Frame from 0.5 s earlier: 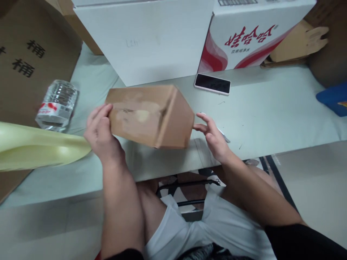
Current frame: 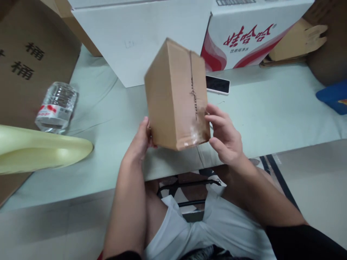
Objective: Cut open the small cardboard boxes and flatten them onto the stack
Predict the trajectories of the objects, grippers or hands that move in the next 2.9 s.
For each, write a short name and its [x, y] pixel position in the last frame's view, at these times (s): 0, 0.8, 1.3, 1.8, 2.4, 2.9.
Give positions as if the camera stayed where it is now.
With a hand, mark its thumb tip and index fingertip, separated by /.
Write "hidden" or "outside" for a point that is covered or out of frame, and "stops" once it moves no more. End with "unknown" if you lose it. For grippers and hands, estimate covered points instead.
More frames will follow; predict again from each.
small brown cardboard box: [177, 97] [169, 111] [168, 111] [174, 109] [175, 109] [178, 110]
white utility knife: [223, 136] [223, 136] [213, 114] [243, 150] [216, 160] [221, 164]
left hand: [150, 116]/[164, 125] [157, 132]/[156, 114] [154, 130]/[156, 114] [163, 132]/[165, 116] [164, 133]/[166, 116] [166, 133]/[169, 117]
right hand: [207, 141]/[198, 122] [193, 145]/[184, 134] [212, 118]/[214, 118] [222, 139]/[212, 139] [197, 148]/[195, 151] [203, 151]/[199, 155]

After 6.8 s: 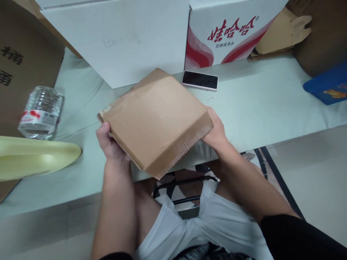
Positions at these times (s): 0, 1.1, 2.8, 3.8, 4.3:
small brown cardboard box: [157, 123] [157, 118] hidden [278, 27] [278, 27]
small brown cardboard box: [57, 32] [57, 32] [57, 32] [57, 32] [56, 57]
left hand: [104, 121]/[119, 114] [105, 123]/[121, 116] [98, 118]/[123, 116] [80, 138]/[83, 139] [54, 141]/[69, 141]
right hand: [191, 126]/[194, 108] [169, 153]/[170, 155] unknown

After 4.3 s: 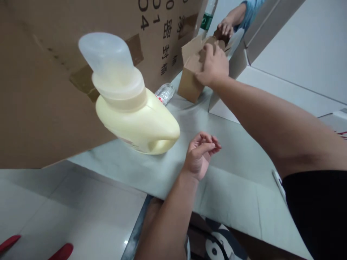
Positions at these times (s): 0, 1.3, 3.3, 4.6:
small brown cardboard box: [195, 71] [271, 183] [285, 170] [284, 174]
white utility knife: [279, 185] [279, 185] [279, 185] outside
left hand: [218, 146]/[207, 145] [268, 156]/[265, 152] [268, 168]/[250, 148] [302, 214]/[301, 194]
right hand: [192, 76]/[198, 56] [324, 228]/outside [314, 223]/[311, 195] outside

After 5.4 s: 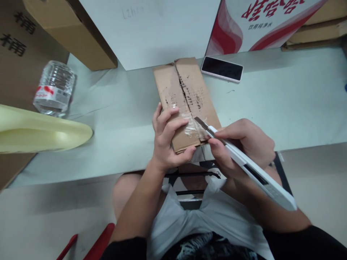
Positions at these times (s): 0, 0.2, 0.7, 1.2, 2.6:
white utility knife: [247, 165] [243, 163] [248, 156] [246, 158] hidden
left hand: [195, 150]/[188, 122] [195, 150]/[189, 123] [195, 149]/[189, 123] [196, 150]/[189, 124] [198, 151]/[183, 114]
right hand: [206, 137]/[211, 144] [204, 138]/[210, 144] [209, 131]/[213, 138] [211, 132]/[215, 145] unknown

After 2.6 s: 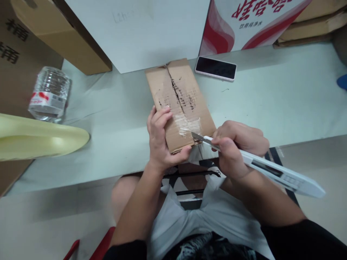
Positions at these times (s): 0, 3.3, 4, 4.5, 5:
small brown cardboard box: [180, 105] [188, 149] [170, 120] [170, 120] [176, 104]
left hand: [192, 150]/[175, 115] [142, 130]/[147, 107] [114, 113]/[124, 124] [109, 114]/[125, 124] unknown

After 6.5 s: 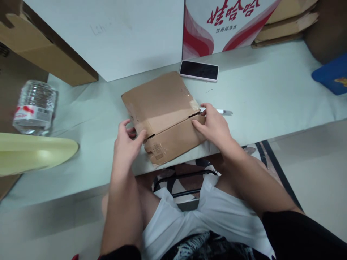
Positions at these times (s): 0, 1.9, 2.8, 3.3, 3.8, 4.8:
small brown cardboard box: [164, 117] outside outside outside outside outside
left hand: [145, 130]/[130, 121] [137, 125]/[140, 126] [145, 120]/[149, 124] [152, 117]/[154, 124] [151, 119]/[154, 124] [103, 123]/[101, 125]
right hand: [193, 121]/[198, 108] outside outside outside [294, 28]/[304, 7] [95, 81]/[89, 83]

